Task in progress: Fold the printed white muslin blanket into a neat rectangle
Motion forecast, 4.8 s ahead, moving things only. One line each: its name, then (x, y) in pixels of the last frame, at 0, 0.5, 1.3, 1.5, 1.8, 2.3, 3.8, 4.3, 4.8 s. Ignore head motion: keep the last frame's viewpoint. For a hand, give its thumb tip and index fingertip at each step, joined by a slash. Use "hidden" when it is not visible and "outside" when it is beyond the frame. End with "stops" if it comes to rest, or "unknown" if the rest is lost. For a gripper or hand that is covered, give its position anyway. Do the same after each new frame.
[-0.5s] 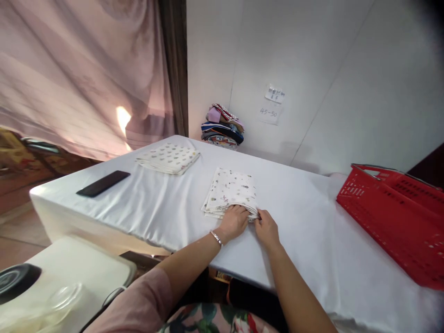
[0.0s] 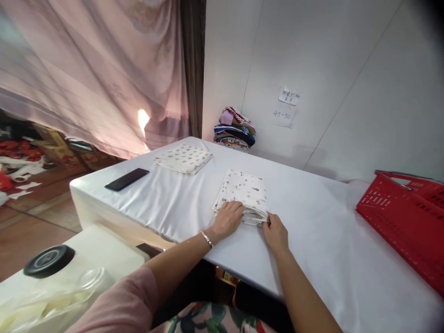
left hand: (241, 215)/(247, 209) (226, 200)/(233, 201) (228, 212)/(231, 208) (227, 212)/(231, 208) (225, 209)/(229, 207) (216, 208)/(225, 206) (242, 213)/(247, 211) (239, 215)/(242, 216) (228, 215)/(232, 216)
right hand: (267, 221)/(265, 214) (267, 222)/(264, 214) (270, 222)/(266, 214) (271, 223)/(266, 214) (271, 224)/(266, 215) (269, 226)/(265, 216) (267, 224)/(260, 213) (265, 225)/(255, 219) (253, 205)/(250, 199)

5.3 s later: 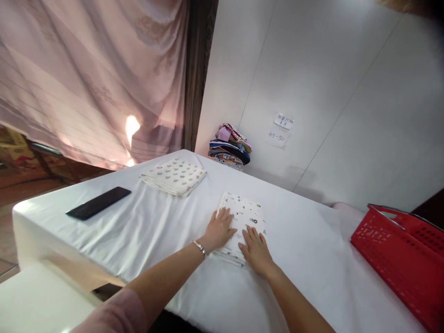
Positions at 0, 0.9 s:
right hand: (241, 245)/(243, 232) (246, 215)/(251, 210)

